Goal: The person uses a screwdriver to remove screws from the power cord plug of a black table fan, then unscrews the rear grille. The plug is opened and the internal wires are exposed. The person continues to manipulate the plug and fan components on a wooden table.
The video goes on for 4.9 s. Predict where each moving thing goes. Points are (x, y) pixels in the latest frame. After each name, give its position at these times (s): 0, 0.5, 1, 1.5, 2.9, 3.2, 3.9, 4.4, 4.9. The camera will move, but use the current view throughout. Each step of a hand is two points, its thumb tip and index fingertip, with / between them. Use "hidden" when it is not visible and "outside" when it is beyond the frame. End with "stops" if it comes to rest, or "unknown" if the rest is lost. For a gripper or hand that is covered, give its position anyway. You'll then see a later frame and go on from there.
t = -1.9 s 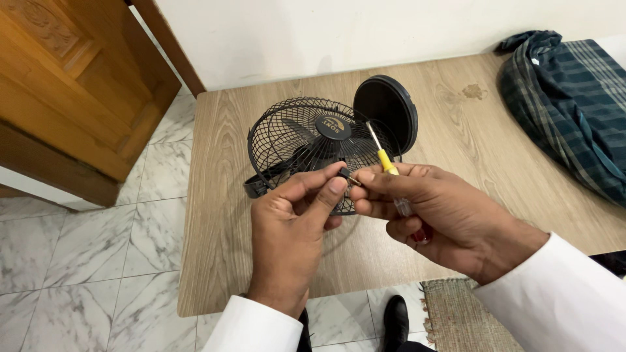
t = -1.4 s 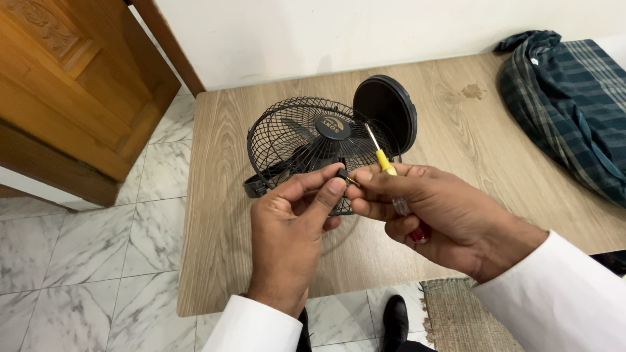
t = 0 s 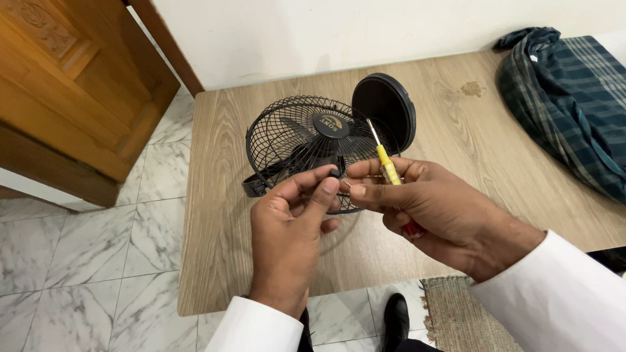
yellow and red screwdriver: (390, 172) (451, 202) (467, 223) (471, 223) (458, 210) (485, 207) (487, 215) (489, 212) (385, 231)
small black plastic clip: (335, 174) (350, 195) (373, 202) (371, 203) (407, 221) (431, 207) (455, 217) stops
small metal screw: (346, 183) (409, 212) (440, 227) (441, 224) hidden hidden (441, 225) stops
left hand: (333, 181)/(336, 171) (346, 196)/(357, 202) (369, 201)/(379, 207) (366, 201)/(379, 209) (399, 224)/(395, 207) (387, 216)/(386, 209) (357, 218)/(358, 216) (301, 215)/(308, 223) (224, 181)/(249, 190)
right hand: (355, 183)/(348, 173) (438, 213)/(430, 208) (452, 226)/(448, 230) (452, 223)/(447, 225) (427, 216)/(416, 220) (449, 213)/(440, 210) (456, 224)/(461, 224) (457, 214)/(458, 213) (371, 185)/(353, 207)

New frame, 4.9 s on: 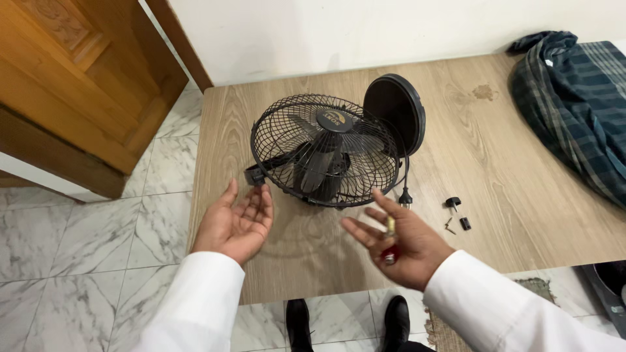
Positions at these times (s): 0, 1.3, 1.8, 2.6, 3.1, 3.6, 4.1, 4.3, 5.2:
black table fan: (335, 143) (338, 149) (340, 150) (343, 146) (336, 151) (322, 164) (324, 172) (324, 177) (322, 180)
yellow and red screwdriver: (390, 233) (381, 231) (384, 233) (468, 180) (412, 198) (424, 182) (437, 83) (428, 88) (434, 146)
black power plug with cord: (405, 198) (405, 198) (405, 198) (405, 198) (400, 219) (409, 228) (451, 129) hidden hidden
left hand: (232, 177)/(256, 187) (285, 212)/(299, 209) (262, 202)/(290, 206) (322, 160)/(313, 169) (295, 165)/(289, 179) (277, 181)/(273, 182) (276, 187)/(275, 182) (276, 194)/(277, 187) (267, 205)/(269, 194)
right hand: (379, 186)/(359, 208) (379, 193)/(366, 204) (379, 197)/(364, 202) (446, 170)/(439, 175) (397, 210)/(391, 194) (408, 198)/(398, 191) (429, 104)/(416, 101) (429, 105)/(413, 100) (411, 152)/(415, 164)

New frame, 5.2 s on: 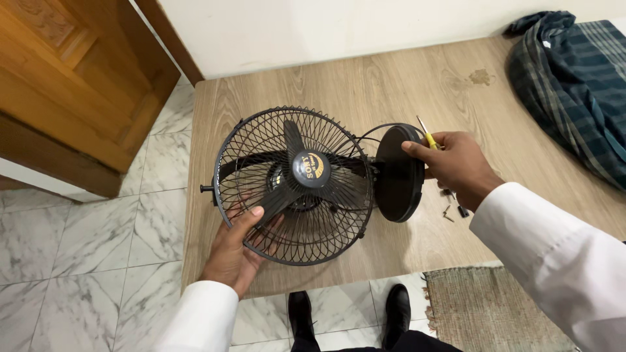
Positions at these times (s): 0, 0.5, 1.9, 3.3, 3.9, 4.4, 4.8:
black table fan: (313, 182) (311, 181) (316, 182) (325, 197) (336, 187) stops
yellow and red screwdriver: (430, 140) (408, 183) (427, 174) hidden hidden (457, 154) (431, 181)
left hand: (258, 209)/(261, 196) (272, 200)/(276, 200) (278, 200)/(273, 197) (244, 204)/(252, 206) (223, 177)/(245, 180) (282, 202)/(285, 189) (304, 203)/(292, 193)
right hand: (406, 147)/(411, 159) (415, 186)/(402, 191) (401, 179)/(405, 173) (415, 177)/(413, 165) (426, 171)/(426, 171) (440, 152)/(444, 167) (431, 186)/(430, 190)

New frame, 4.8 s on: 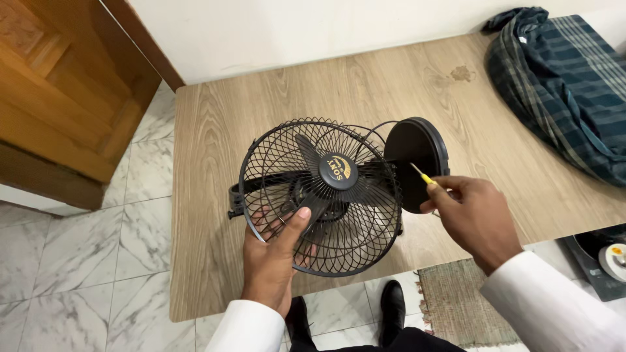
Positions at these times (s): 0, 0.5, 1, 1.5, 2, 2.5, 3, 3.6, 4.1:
yellow and red screwdriver: (428, 181) (407, 178) (409, 174) (406, 168) (406, 170) (411, 183) (412, 187) (408, 172) (405, 173)
left hand: (305, 212)/(291, 201) (305, 213)/(288, 202) (305, 212)/(288, 202) (302, 205)/(296, 196) (300, 206)/(291, 200) (307, 228)/(291, 208) (298, 219)/(290, 206) (304, 224)/(298, 215) (303, 224)/(296, 215)
right hand: (430, 185)/(427, 189) (411, 181)/(410, 181) (418, 177)/(423, 193) (412, 168)/(423, 182) (406, 173)/(425, 186) (418, 179)/(413, 192) (423, 183)/(406, 194) (413, 172)/(425, 193) (413, 170)/(410, 188)

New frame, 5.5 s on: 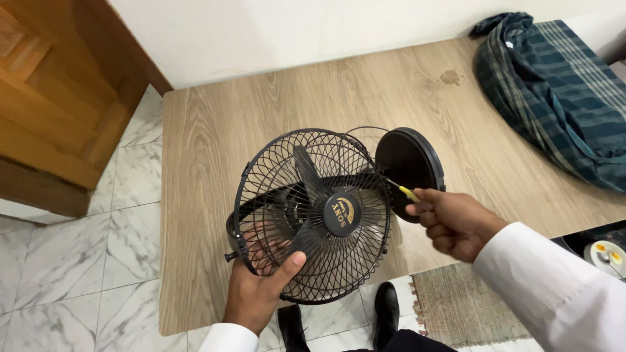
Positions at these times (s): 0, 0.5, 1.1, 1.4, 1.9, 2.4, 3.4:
right hand: (422, 190)/(413, 211) (406, 199)/(423, 206) (413, 175)/(403, 200) (410, 180)/(412, 199) (405, 190)/(415, 193) (420, 181)/(405, 197) (420, 173)/(401, 199)

